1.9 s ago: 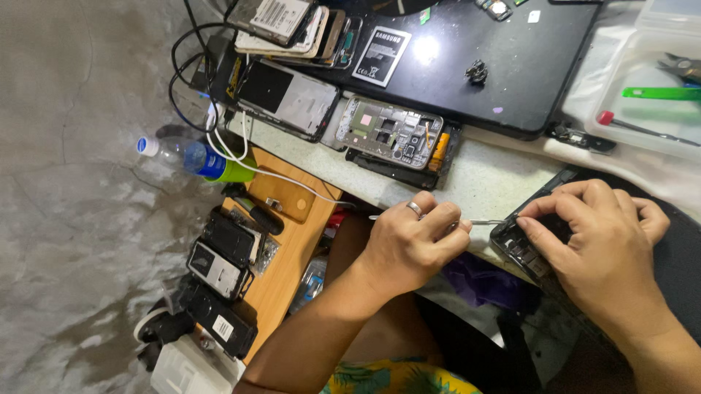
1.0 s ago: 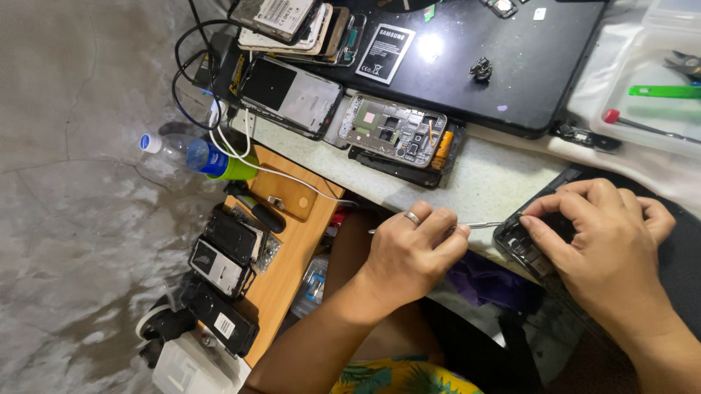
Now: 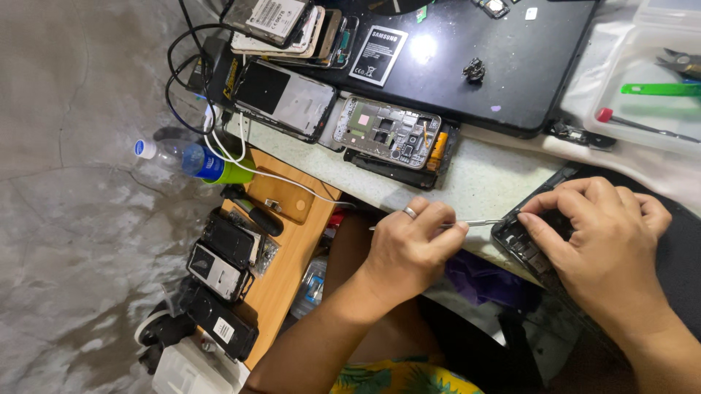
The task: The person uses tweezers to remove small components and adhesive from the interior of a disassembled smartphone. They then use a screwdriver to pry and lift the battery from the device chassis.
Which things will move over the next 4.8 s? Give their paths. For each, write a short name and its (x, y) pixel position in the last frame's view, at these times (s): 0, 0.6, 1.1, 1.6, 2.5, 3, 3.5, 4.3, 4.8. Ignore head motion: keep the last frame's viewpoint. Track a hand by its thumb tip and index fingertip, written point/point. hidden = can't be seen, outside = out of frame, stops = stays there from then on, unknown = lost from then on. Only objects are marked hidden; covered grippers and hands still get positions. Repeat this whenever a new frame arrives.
curved metal tweezers: (440, 224) (445, 238) (446, 238) (447, 244) (443, 244) (447, 227) outside stops
left hand: (450, 234)/(463, 226) (464, 253)/(468, 239) (458, 251)/(467, 236) (462, 251)/(470, 238) (462, 255)/(470, 242) (437, 236)/(457, 227) outside outside (670, 85)/(676, 85)
right hand: (527, 220)/(534, 214) (530, 221)/(536, 215) (531, 224)/(536, 214) (530, 223)/(536, 213) (529, 223)/(537, 213) (532, 228)/(537, 220) (530, 225)/(545, 197) (532, 221)/(541, 217) (533, 220)/(541, 216)

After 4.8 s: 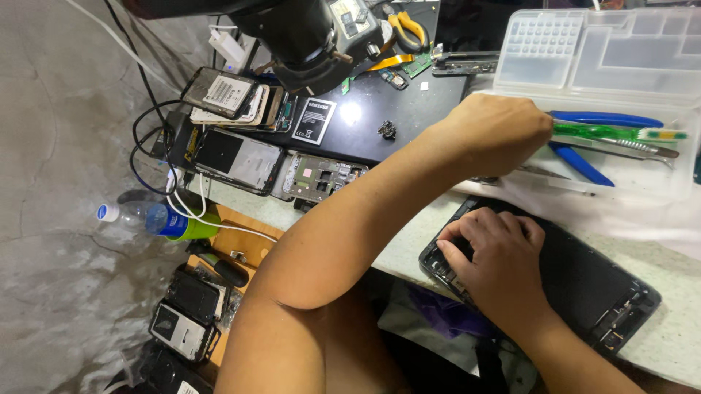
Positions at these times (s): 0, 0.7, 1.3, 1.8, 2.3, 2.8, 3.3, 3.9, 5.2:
red-capped precision screwdriver: (528, 170) (405, 181) (396, 244) (397, 247) (398, 250) (399, 253) hidden hidden hidden
left hand: (518, 140)/(523, 139) (407, 190)/(408, 177) (382, 257)/(388, 250) (414, 245)/(417, 239) (401, 263)/(405, 258) (398, 260)/(397, 259) (402, 256)/(400, 258) (406, 257)/(406, 255) (414, 244)/(407, 240)

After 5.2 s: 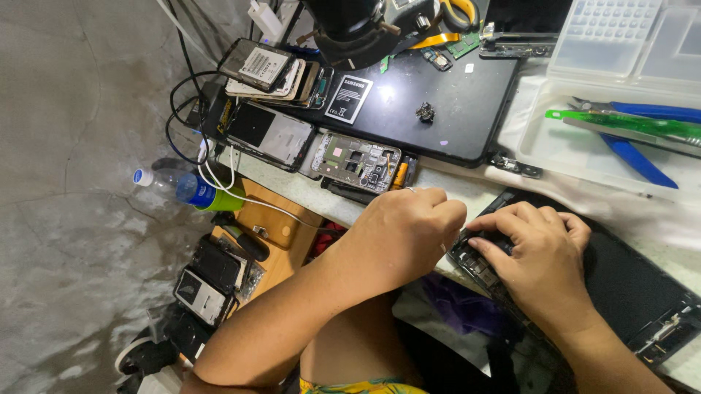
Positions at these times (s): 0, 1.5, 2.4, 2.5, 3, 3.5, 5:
red-capped precision screwdriver: hidden hidden hidden hidden hidden (448, 238) (418, 249)
left hand: (452, 231)/(446, 226) (465, 227)/(461, 226) (462, 239)/(478, 229) (467, 237)/(469, 230) (471, 234)/(467, 230) (455, 240)/(449, 237) (417, 250)/(403, 252)

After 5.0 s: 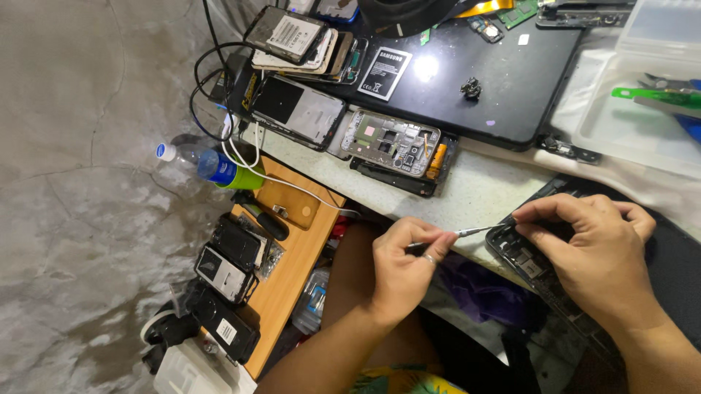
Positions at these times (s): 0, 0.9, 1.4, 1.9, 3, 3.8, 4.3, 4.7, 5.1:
red-capped precision screwdriver: (455, 235) (471, 263) (477, 259) (452, 229) (470, 260) (453, 254) (453, 254) (463, 254) (452, 254)
left hand: (453, 237)/(438, 239) (476, 275)/(476, 277) (483, 272)/(482, 278) (455, 235)/(441, 238) (475, 270)/(470, 273) (460, 261)/(458, 258) (458, 261)/(457, 257) (467, 261)/(466, 257) (456, 260)/(452, 255)

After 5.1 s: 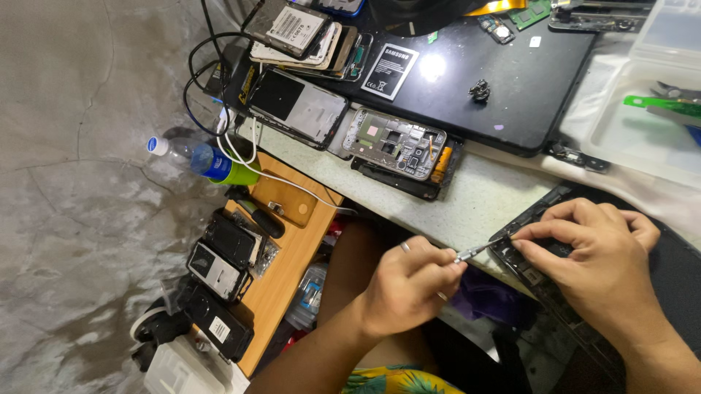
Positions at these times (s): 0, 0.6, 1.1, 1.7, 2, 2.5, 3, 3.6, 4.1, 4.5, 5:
curved metal tweezers: (681, 118) (681, 118) (681, 118) outside (560, 179) (451, 237) (449, 241) (446, 238) (444, 245) (433, 232) (446, 216)
red-capped precision screwdriver: (453, 260) (685, 148) (662, 153) (641, 157) stops
left hand: (460, 270)/(457, 266) (679, 149)/outside outside outside (552, 188)/(560, 170) (447, 245)/(445, 229) (444, 251)/(440, 237) (428, 258)/(442, 234) (444, 272)/(448, 251) (432, 237)/(440, 238) (429, 223)/(442, 214)

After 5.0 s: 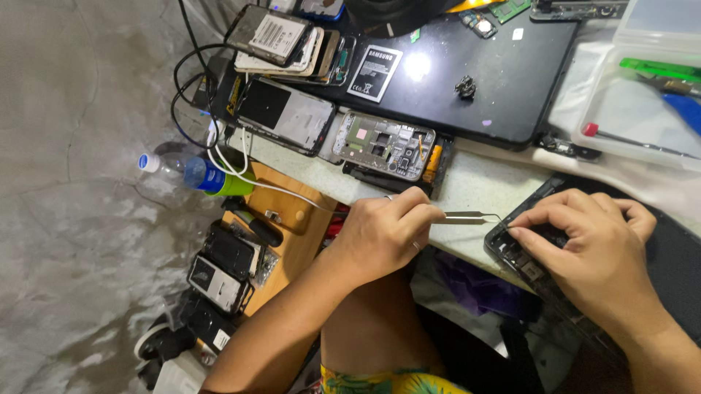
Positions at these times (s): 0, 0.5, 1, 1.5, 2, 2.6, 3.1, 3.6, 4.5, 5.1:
curved metal tweezers: (440, 218) (449, 203) (469, 186) (484, 172) (461, 199) (436, 243) (457, 264) (465, 272) (465, 264) (467, 264)
left hand: (424, 226)/(436, 216) (438, 211)/(446, 203) (468, 192)/(459, 189) (496, 170)/(495, 173) (454, 202)/(464, 201) (408, 265)/(450, 238) (434, 297)/(465, 271) (463, 282)/(463, 266) (461, 273)/(456, 260) (454, 288)/(471, 247)

